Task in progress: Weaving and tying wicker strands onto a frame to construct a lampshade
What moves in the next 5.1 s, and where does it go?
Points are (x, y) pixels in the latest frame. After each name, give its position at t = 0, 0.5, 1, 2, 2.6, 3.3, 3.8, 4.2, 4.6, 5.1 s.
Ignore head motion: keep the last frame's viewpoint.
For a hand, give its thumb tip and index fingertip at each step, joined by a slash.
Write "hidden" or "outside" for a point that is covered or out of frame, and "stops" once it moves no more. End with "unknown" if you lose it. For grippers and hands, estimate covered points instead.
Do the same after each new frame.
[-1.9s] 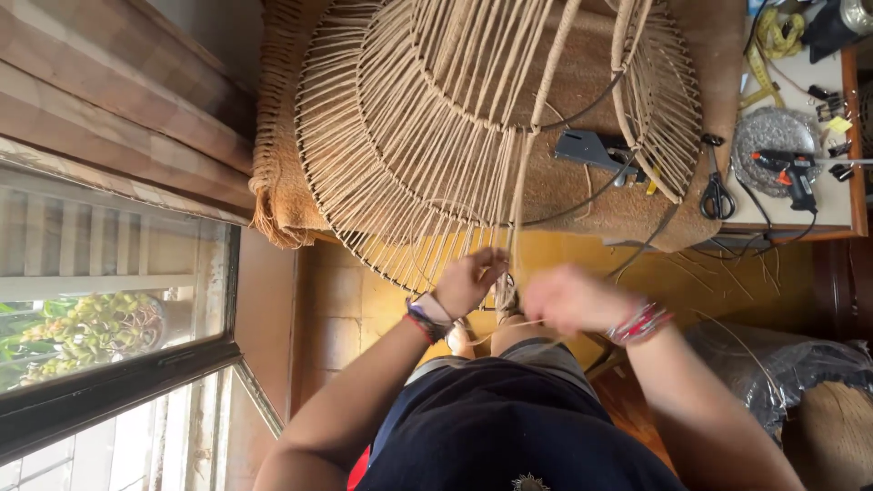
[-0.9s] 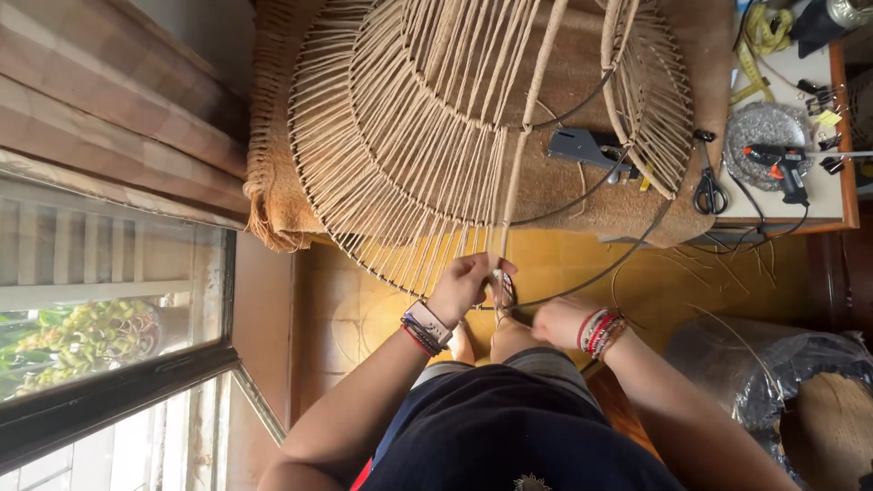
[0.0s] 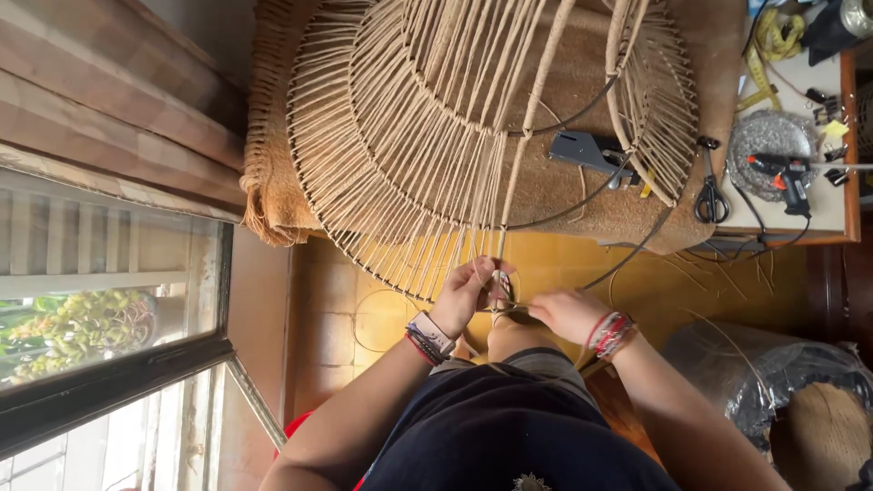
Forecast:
long tan wicker strand: (507, 289) (532, 294) (504, 128) (558, 35) (627, 136) (545, 191) (513, 206) (510, 218) (511, 215) (584, 210)
left hand: (499, 262)/(514, 271) (481, 247)/(491, 207) (510, 166)/(497, 167) outside (558, 95)/(566, 107) (519, 209)/(537, 219) (508, 216)/(518, 235) (512, 220)/(530, 230) (514, 225)/(531, 234) (528, 239)/(511, 217)
right hand: (529, 314)/(532, 300) (546, 214)/(535, 207) (498, 129)/(498, 117) (503, 94)/(495, 77) (556, 136)/(553, 114) (514, 298)/(523, 298) (525, 299)/(535, 298) (534, 295)/(545, 302) (533, 301)/(541, 306) (541, 287)/(532, 278)

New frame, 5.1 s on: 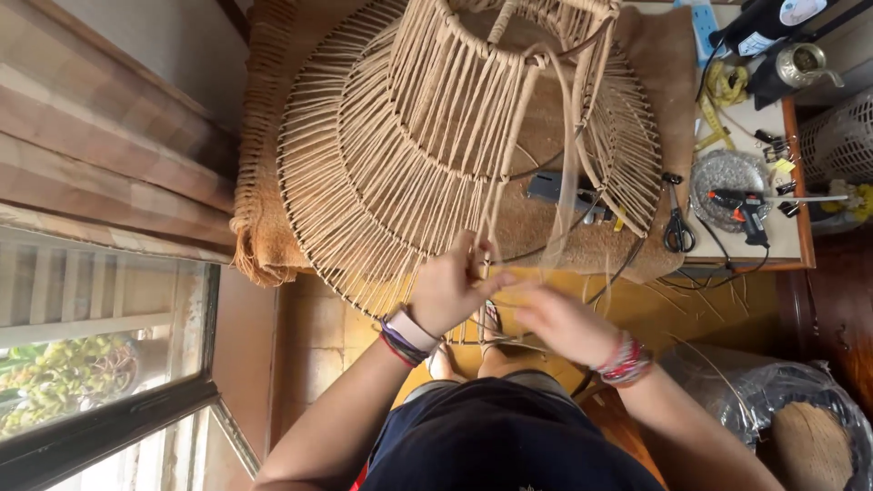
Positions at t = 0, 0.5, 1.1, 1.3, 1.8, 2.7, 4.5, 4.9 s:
long tan wicker strand: (557, 245) (582, 224) (505, 254) (552, 236) (524, 270) (611, 249) (529, 15) (531, 183)
left hand: (506, 275)/(490, 253) (499, 264)/(480, 255) (504, 266)/(500, 269) (495, 273)/(471, 251) (487, 269)/(478, 246) (450, 243)/(458, 204) (545, 6)/outside (512, 209)/(508, 221)
right hand: (521, 319)/(513, 309) (538, 278)/(521, 291) (521, 313)/(518, 315) (548, 288)/(522, 258) (528, 298)/(513, 297) (602, 281)/(563, 288) outside (553, 129)/(535, 131)

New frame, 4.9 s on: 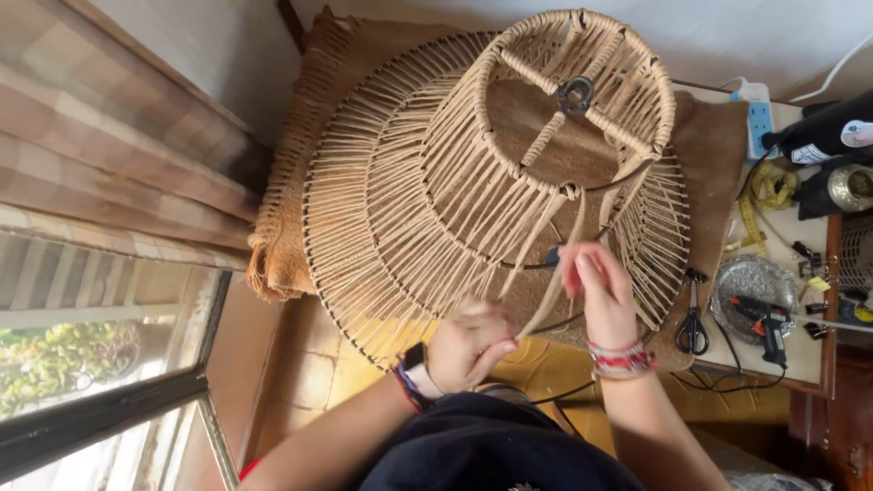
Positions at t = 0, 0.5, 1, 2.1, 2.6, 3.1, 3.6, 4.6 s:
long tan wicker strand: (543, 307) (511, 322) (517, 352) (585, 353) (520, 351) (539, 362) (574, 373) (587, 361)
left hand: (517, 341)/(511, 345) (492, 329)/(497, 340) (499, 356)/(507, 368) (492, 372)/(477, 342) (503, 368)/(500, 364) (502, 368)/(502, 377) (502, 366)/(487, 347) (507, 343)/(489, 318)
right hand: (577, 252)/(558, 246) (510, 403)/(508, 406) (508, 421)/(510, 424) (572, 409)/(537, 370) (515, 427)/(511, 427) (506, 439)/(516, 442) (515, 408)/(509, 403) (597, 390)/(550, 358)

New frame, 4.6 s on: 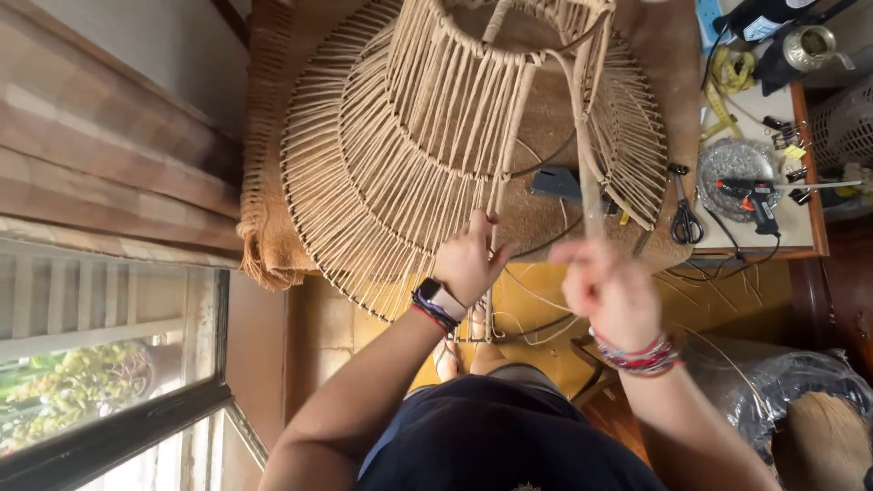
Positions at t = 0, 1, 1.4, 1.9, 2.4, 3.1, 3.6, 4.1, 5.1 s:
long tan wicker strand: (593, 225) (526, 206) (523, 285) (505, 167) (502, 166) (523, 100) (520, 225) (661, 144) (544, 292)
left hand: (515, 245)/(493, 225) (475, 245)/(482, 207) (485, 249)/(482, 208) (489, 216)/(485, 197) (493, 217)/(492, 225) (514, 149)/(503, 135) (516, 276)/(503, 283) (554, 282)/(555, 290) (505, 284)/(517, 295)
right hand: (608, 248)/(558, 235) (493, 223)/(474, 216) (528, 275)/(529, 260) (496, 150)/(483, 160) (488, 149)/(475, 157) (527, 81)/(525, 90) (553, 153)/(536, 165) (663, 192)/(663, 207) (526, 235)/(519, 231)

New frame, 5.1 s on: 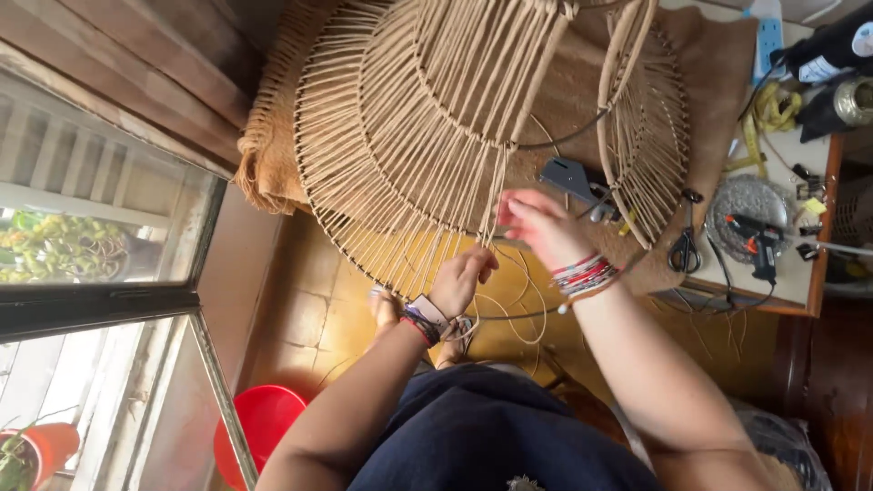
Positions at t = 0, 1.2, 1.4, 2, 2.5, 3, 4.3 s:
long tan wicker strand: (518, 266) (489, 223) (653, 70) (484, 281) (481, 316) (501, 289) (497, 277)
left hand: (484, 253)/(494, 268) (484, 278)/(478, 261) (466, 280)/(497, 260) (485, 245)/(488, 272) (479, 269)/(488, 263) (480, 258)/(496, 269) (492, 277)/(468, 270)
right hand: (513, 198)/(507, 193) (491, 166)/(495, 195) (609, 137)/(578, 175) (508, 299)/(514, 303) (508, 325)/(514, 340) (487, 326)/(498, 337) (522, 241)/(507, 246)

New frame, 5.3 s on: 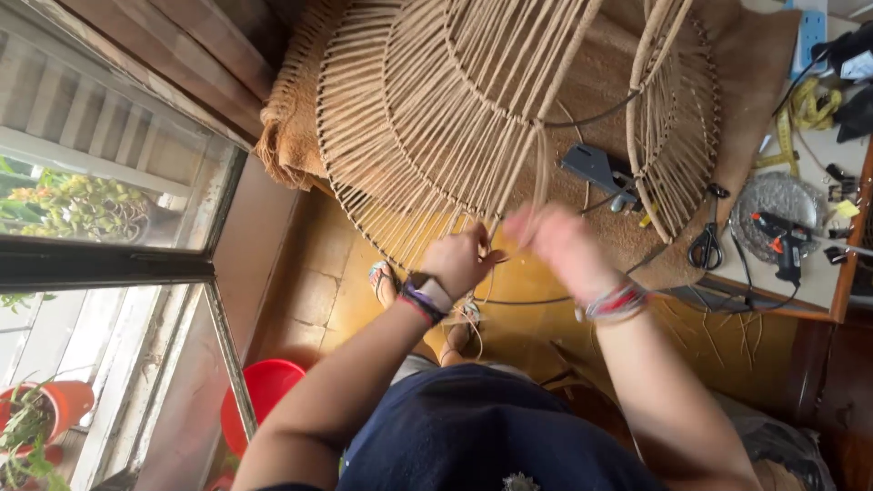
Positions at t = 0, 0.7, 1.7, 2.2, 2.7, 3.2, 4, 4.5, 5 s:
long tan wicker strand: (535, 211) (523, 236) (486, 240) (490, 224) (504, 192) (522, 165) (479, 314) (564, 183) (537, 177)
left hand: (506, 250)/(486, 247) (502, 253)/(504, 237) (471, 264)/(475, 236) (471, 258)/(484, 220) (493, 241)/(492, 225) (511, 204)/(505, 210) (478, 286)/(480, 284) (471, 301)/(457, 295) (468, 307)/(452, 295)
right hand: (548, 240)/(532, 229) (562, 242)/(544, 232) (480, 216)/(508, 213) (494, 216)/(497, 208) (514, 203)/(501, 159) (521, 160)/(523, 126) (522, 346)/(518, 347) (590, 233)/(572, 256) (563, 203)/(547, 217)

